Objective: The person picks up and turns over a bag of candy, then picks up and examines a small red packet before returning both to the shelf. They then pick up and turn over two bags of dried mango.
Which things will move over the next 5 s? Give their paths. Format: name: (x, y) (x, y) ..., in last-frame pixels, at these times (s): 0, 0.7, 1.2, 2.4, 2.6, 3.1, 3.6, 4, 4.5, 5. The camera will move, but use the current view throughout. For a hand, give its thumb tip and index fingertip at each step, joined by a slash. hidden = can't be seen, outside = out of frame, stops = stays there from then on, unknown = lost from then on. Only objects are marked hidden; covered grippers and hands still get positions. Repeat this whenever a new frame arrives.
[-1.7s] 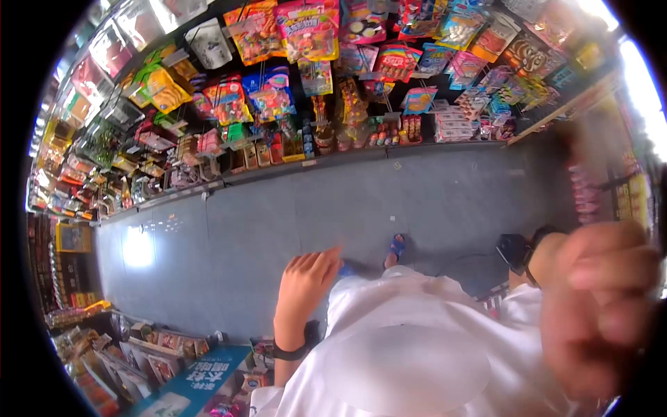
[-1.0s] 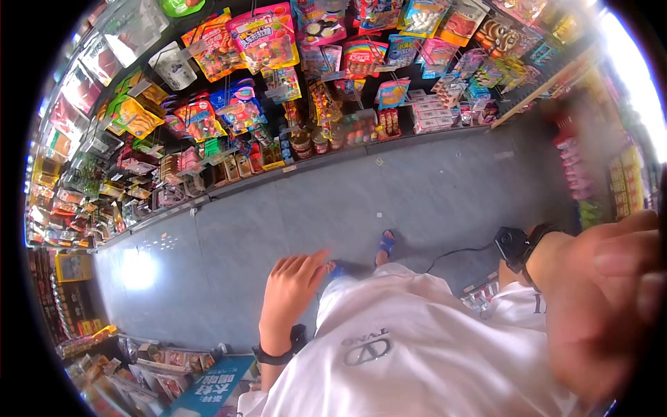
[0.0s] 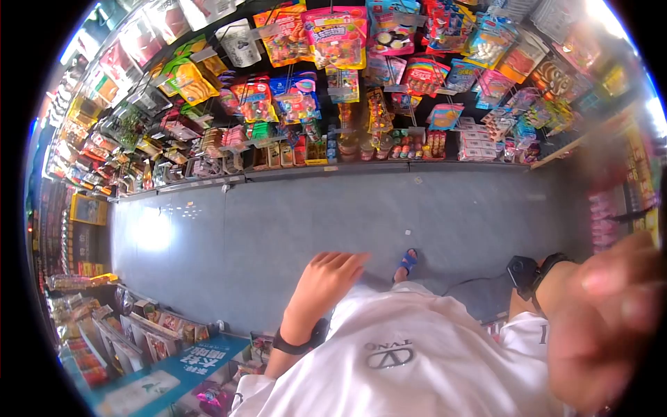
left hand: (360, 269)/(363, 258) (346, 278)/(348, 267) (343, 285)/(345, 275) (303, 294)/(304, 286) (298, 280)/(299, 272) (290, 204)/(290, 196) (314, 136)/(316, 125) (297, 122)/(299, 111) (217, 114)/(219, 107) (146, 92)/(143, 84)
right hand: (573, 412)/(597, 376) outside outside unknown

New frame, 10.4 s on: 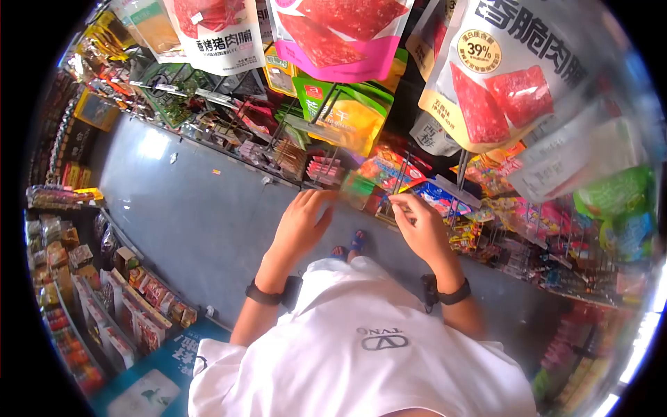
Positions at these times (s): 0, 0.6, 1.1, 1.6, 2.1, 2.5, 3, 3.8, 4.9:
green and yellow dried mango bag: (346, 115) (343, 120) (319, 136) (293, 170) (326, 245) (362, 303) (381, 330) (373, 336) (270, 216)
left hand: (329, 210)/(334, 195) (307, 137)/(291, 111) (290, 145)/(297, 142) (272, 183)/(281, 174) (287, 264)/(295, 251) (313, 323)/(320, 301) (329, 346)/(337, 327) (334, 334)/(343, 317) (254, 225)/(258, 216)
right hand: (396, 206)/(395, 197) (362, 156)/(384, 135) (340, 158)/(357, 156) (297, 197)/(313, 185) (325, 281)/(339, 270) (354, 341)/(359, 327) (367, 363)/(372, 348) (360, 356)/(368, 345) (301, 257)/(312, 240)

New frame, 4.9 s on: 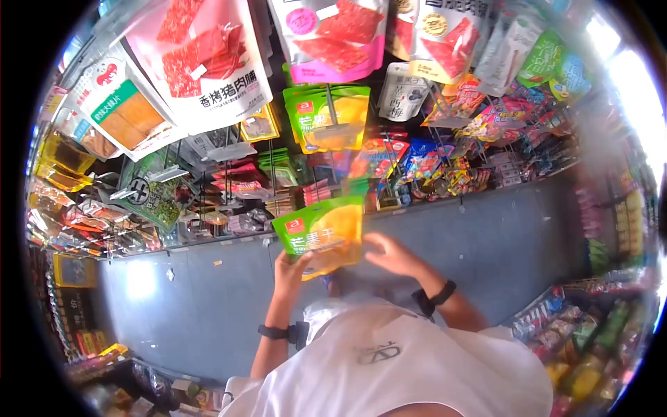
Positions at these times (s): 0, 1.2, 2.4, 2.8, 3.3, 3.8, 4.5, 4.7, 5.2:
green and yellow dried mango bag: (323, 236) (275, 223) (397, 219) (401, 216) (411, 212) (408, 212) hidden hidden hidden
green and yellow dried mango bag: (329, 120) (338, 142) (434, 233) (443, 240) (452, 236) (449, 237) (356, 239) (305, 241) (259, 236)
left hand: (312, 255)/(309, 247) (270, 239)/(269, 234) (405, 234)/(408, 231) (416, 241)/(411, 232) (426, 238)/(422, 231) (423, 242)/(417, 235) (348, 253)/(341, 241) (299, 256)/(296, 248) (253, 251)/(256, 244)
right hand: (367, 255)/(364, 237) (358, 163)/(364, 158) (450, 242)/(447, 236) (458, 256)/(448, 242) (463, 254)/(458, 243) (464, 255)/(458, 243) (395, 241)/(394, 233) (379, 212)/(378, 204) (351, 135)/(358, 131)

